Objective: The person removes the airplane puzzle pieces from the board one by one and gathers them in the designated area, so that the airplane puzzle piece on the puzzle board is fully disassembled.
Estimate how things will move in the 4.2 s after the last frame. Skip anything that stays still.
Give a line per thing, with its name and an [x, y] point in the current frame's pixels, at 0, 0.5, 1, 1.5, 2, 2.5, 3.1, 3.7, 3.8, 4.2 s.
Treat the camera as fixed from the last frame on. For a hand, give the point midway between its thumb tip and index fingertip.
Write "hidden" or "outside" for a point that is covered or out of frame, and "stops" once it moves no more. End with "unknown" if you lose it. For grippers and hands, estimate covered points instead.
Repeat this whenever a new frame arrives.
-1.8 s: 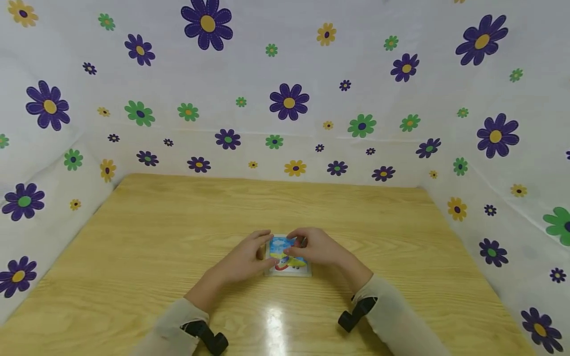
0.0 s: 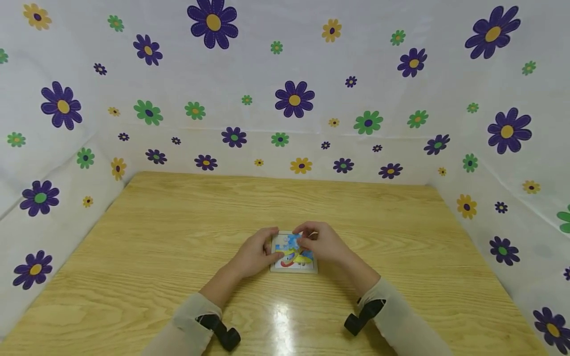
blue cloud corner puzzle piece: [294, 240] [326, 242] stops
blue sky edge puzzle piece: [294, 240] [294, 240] [294, 240] [294, 240] [293, 239] [293, 239] [322, 240] [347, 242] stops
right hand: [297, 235] [328, 236] [329, 234] [299, 241] [288, 241] [294, 232] [324, 236] [350, 239] [350, 240] [334, 232]

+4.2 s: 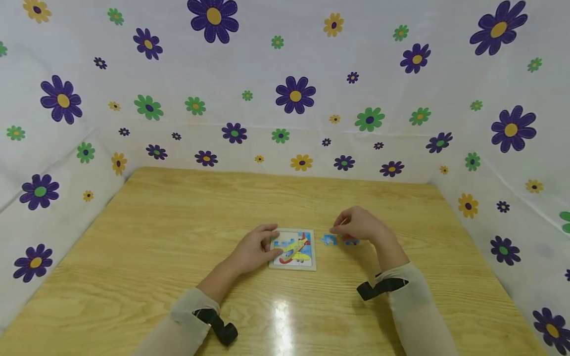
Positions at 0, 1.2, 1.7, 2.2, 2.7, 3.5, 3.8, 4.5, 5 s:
red airplane tail puzzle piece: [305, 237] [304, 236] [321, 232] [357, 232] [370, 239] stops
blue and yellow wingtip puzzle piece: [281, 246] [281, 246] [281, 246] [281, 246] [281, 246] [281, 246] [281, 247] [307, 242] [325, 256]
right hand: [334, 229] [300, 237] [322, 223] [356, 225] [369, 236] [293, 238] [284, 244] [310, 237] [327, 253]

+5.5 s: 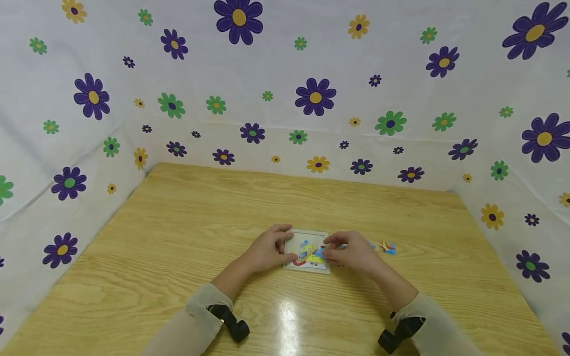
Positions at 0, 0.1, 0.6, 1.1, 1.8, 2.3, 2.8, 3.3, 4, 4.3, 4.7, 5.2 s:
yellow fuselage center puzzle piece: [306, 250] [306, 250] [306, 248] [308, 243] [305, 243] [309, 242] [355, 254] [365, 262] hidden hidden hidden [368, 264]
blue and yellow wing edge puzzle piece: [318, 252] [318, 252] [318, 252] [318, 252] [318, 252] [318, 252] [318, 252] [318, 252] [319, 252] [320, 253] [323, 253] [380, 260]
right hand: [323, 246] [316, 245] [306, 246] [319, 242] [306, 242] [314, 237] [357, 250] [364, 259] [318, 249] [322, 251] [327, 246] [374, 256]

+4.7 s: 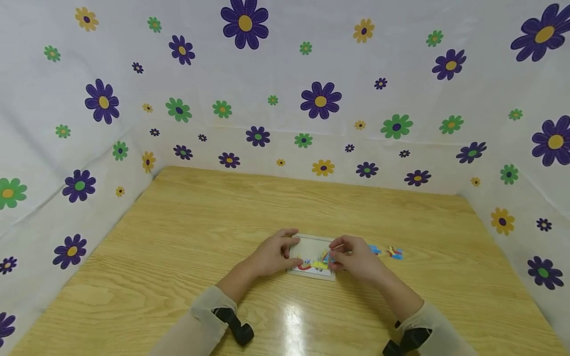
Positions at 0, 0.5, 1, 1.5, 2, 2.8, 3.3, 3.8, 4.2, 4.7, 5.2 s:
blue and yellow wing edge puzzle piece: [328, 256] [386, 264] [395, 267] stops
white and red nose corner puzzle piece: [301, 267] [301, 267] [301, 267] [301, 267] [297, 264] [328, 265] [350, 284] stops
white airplane belly puzzle piece: [312, 267] [312, 267] [312, 267] [312, 267] [312, 267] [312, 267] [312, 267] [312, 267] [309, 265] [313, 265] [362, 278]
right hand: [332, 249] [380, 260] [396, 263] [339, 256] [299, 255] [330, 250] [351, 279] [326, 263] [311, 264] [318, 259] [362, 270]

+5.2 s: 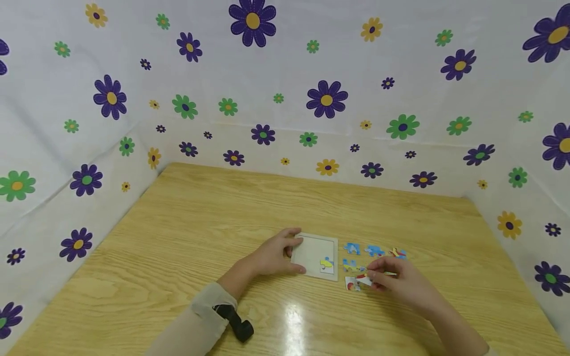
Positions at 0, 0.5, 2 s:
white airplane belly puzzle piece: [365, 279] [378, 292] hidden
right hand: [366, 271] [378, 287] [327, 259]

